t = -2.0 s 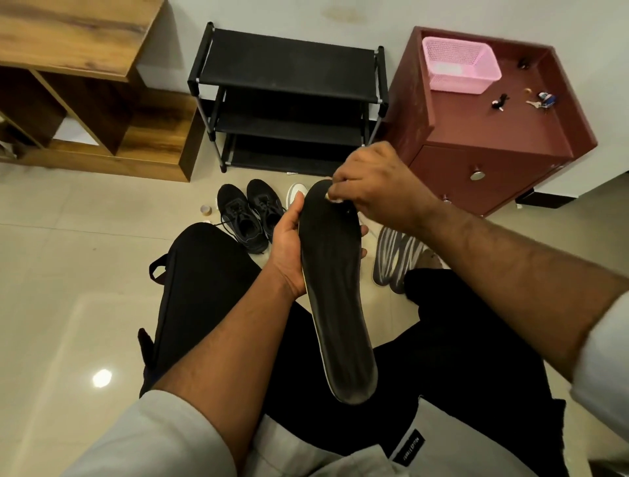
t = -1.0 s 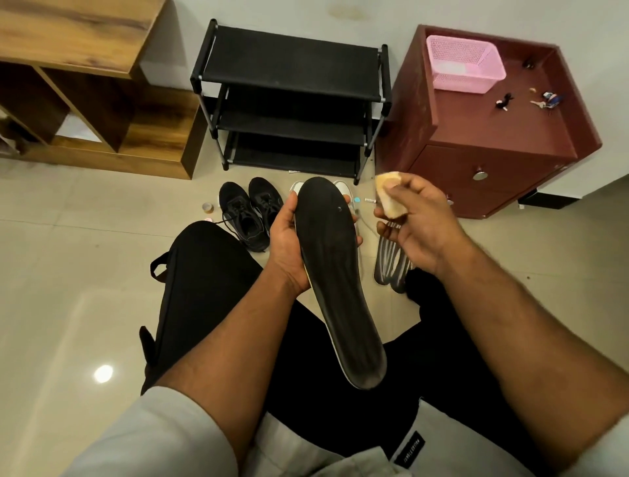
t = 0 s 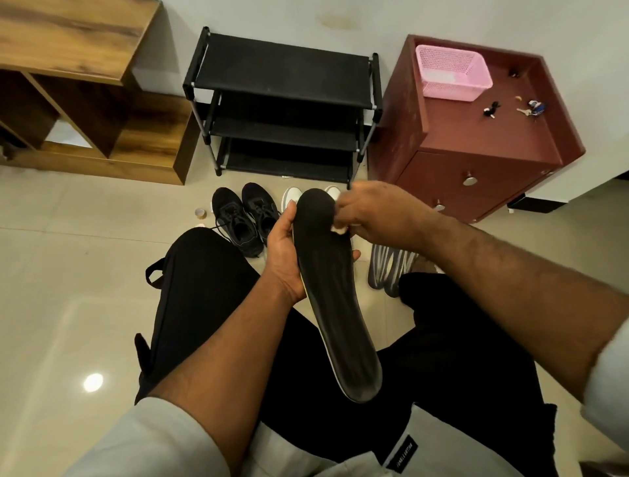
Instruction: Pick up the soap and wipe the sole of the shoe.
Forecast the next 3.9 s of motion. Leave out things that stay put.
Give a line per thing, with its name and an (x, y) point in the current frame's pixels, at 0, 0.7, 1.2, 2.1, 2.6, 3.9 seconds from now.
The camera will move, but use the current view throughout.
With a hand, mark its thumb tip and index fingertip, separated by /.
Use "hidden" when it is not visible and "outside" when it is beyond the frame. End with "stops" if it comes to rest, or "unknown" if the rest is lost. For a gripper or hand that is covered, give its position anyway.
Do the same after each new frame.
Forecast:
right hand: (343, 221)/(332, 224) (352, 222)/(343, 218) (354, 227)/(347, 222) (368, 242)/(355, 232) (357, 230)/(348, 236) (355, 223)/(346, 219)

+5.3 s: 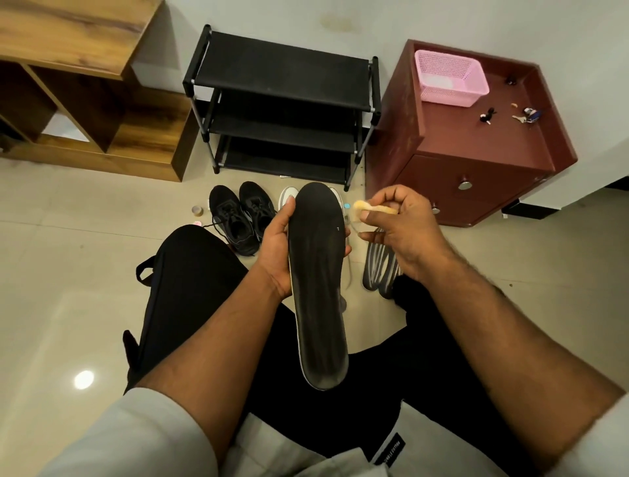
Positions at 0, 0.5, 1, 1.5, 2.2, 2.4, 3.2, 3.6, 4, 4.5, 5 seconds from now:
black shoe insole: (317, 285) (318, 280) (317, 283) (315, 278) (312, 277) (313, 275) (323, 285) (319, 285) (321, 284) (325, 283) (332, 279)
pale yellow soap bar: (371, 208) (329, 262) (345, 241) (336, 222) (339, 220) (339, 220) (354, 222) (345, 221) (343, 222) (346, 224) (349, 218)
left hand: (300, 199)/(341, 214) (291, 198)/(333, 214) (303, 206)/(340, 222) (297, 202)/(334, 216) (298, 202)/(331, 217) (298, 200)/(333, 215) (331, 213)/(292, 191) (303, 206)/(276, 195) (313, 209)/(275, 195) (307, 216)/(282, 195) (305, 225)/(283, 197)
right hand: (361, 217)/(369, 204) (331, 264)/(327, 265) (345, 242)/(342, 242) (345, 236)/(340, 227) (367, 235)/(362, 222) (347, 239)/(344, 225) (343, 220)/(343, 212) (334, 221)/(335, 212) (331, 221)/(333, 212) (336, 221)/(336, 212) (339, 218)/(340, 210)

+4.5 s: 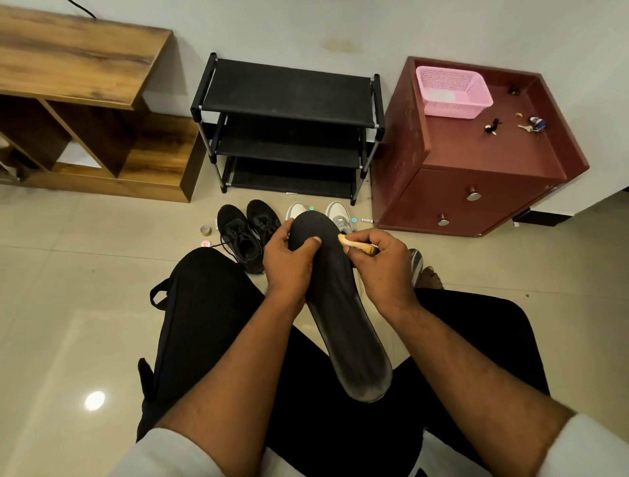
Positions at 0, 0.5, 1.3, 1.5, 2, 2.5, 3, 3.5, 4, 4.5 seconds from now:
black shoe insole: (337, 306) (344, 301) (335, 292) (344, 289) (343, 282) (334, 284) (322, 284) (324, 281) (326, 277) (322, 281)
pale yellow soap bar: (357, 245) (359, 240) (357, 235) (362, 230) (339, 226) (338, 224) (317, 268) (317, 255) (325, 228) (326, 269)
left hand: (317, 238)/(291, 217) (315, 247)/(292, 219) (320, 230)/(320, 233) (325, 238)/(323, 232) (293, 211)/(344, 221) (299, 216)/(347, 226) (300, 215)/(343, 231) (299, 217)/(344, 231) (306, 221)/(345, 233) (285, 216)/(343, 232)
right hand: (346, 243)/(345, 234) (349, 239)/(350, 231) (347, 234)/(348, 226) (352, 230)/(353, 221) (339, 225)/(330, 218) (337, 232)/(324, 224) (319, 267)/(303, 265) (319, 253)/(303, 248) (328, 225)/(314, 217) (329, 270)/(314, 259)

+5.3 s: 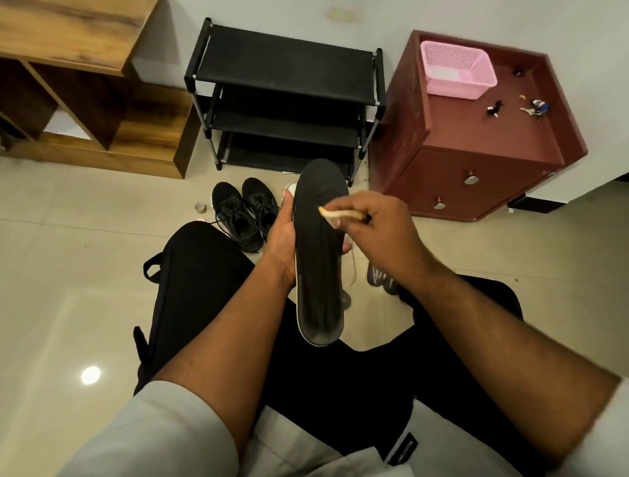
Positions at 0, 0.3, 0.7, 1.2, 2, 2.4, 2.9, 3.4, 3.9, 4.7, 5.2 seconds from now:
black shoe insole: (319, 253) (313, 246) (314, 254) (322, 250) (320, 232) (319, 237) (323, 239) (327, 244) (322, 245) (322, 246) (321, 237)
pale yellow soap bar: (340, 213) (305, 258) (313, 262) (333, 231) (327, 209) (323, 223) (330, 206) (372, 153) (333, 181) (344, 193) (332, 235)
left hand: (288, 190)/(334, 203) (287, 191)/(329, 202) (301, 191)/(333, 202) (307, 202)/(335, 207) (298, 193)/(338, 200) (307, 196)/(343, 207) (308, 195)/(346, 209) (317, 203)/(356, 218) (311, 199)/(352, 213) (319, 198)/(358, 216) (311, 198)/(352, 211)
right hand: (337, 216)/(325, 202) (308, 256)/(292, 249) (320, 272)/(312, 263) (333, 234)/(329, 235) (326, 206)/(316, 203) (320, 224)/(313, 216) (331, 204)/(324, 197) (373, 156)/(367, 152) (334, 176)/(331, 177) (344, 189)/(340, 191) (333, 234)/(327, 234)

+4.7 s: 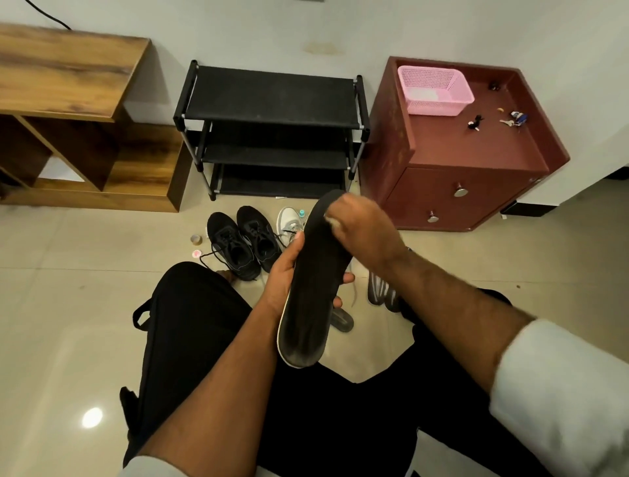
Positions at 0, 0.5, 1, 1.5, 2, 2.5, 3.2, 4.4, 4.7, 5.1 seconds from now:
black shoe insole: (316, 278) (314, 269) (313, 271) (314, 276) (316, 261) (307, 248) (282, 243) (280, 246) (297, 243) (297, 250)
pale yellow soap bar: (333, 222) (325, 267) (366, 189) (359, 200) (333, 266) (330, 255) (352, 285) (322, 317) (303, 264) (308, 317)
left hand: (309, 231)/(349, 245) (301, 230)/(342, 242) (300, 233)/(343, 245) (302, 233)/(337, 249) (298, 233)/(333, 241) (283, 226)/(321, 234) (250, 226)/(308, 226) (252, 227)/(309, 226) (273, 226)/(325, 233) (265, 227)/(324, 234)
right hand: (333, 219)/(329, 221) (325, 267)/(319, 266) (366, 188)/(362, 188) (362, 201)/(357, 199) (329, 268)/(323, 262) (328, 256)/(319, 249) (343, 287)/(334, 276) (316, 316)/(305, 307) (298, 263)/(289, 260) (309, 315)/(296, 310)

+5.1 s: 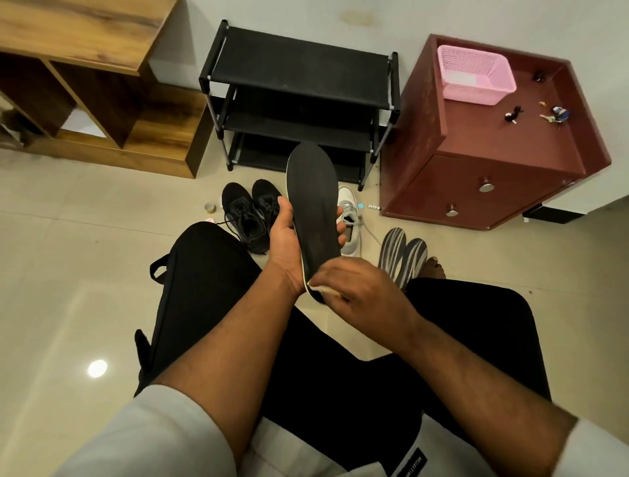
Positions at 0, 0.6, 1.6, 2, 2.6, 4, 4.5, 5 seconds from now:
black shoe insole: (316, 222) (311, 223) (324, 228) (328, 222) (308, 207) (293, 211) (289, 204) (288, 204)
pale yellow soap bar: (321, 289) (320, 284) (340, 292) (341, 221) (367, 263) (338, 269) (343, 263) (343, 271)
left hand: (286, 195)/(344, 210) (280, 196)/(339, 206) (292, 200)/(346, 213) (303, 199)/(360, 209) (281, 192)/(353, 209) (263, 198)/(331, 200) (262, 196)/(331, 199) (257, 196)/(323, 197)
right hand: (323, 288)/(310, 281) (321, 283)/(309, 279) (345, 300)/(332, 291) (338, 218)/(330, 217) (353, 259)/(352, 252) (336, 276)/(333, 259) (342, 260)/(341, 253) (338, 270)/(332, 261)

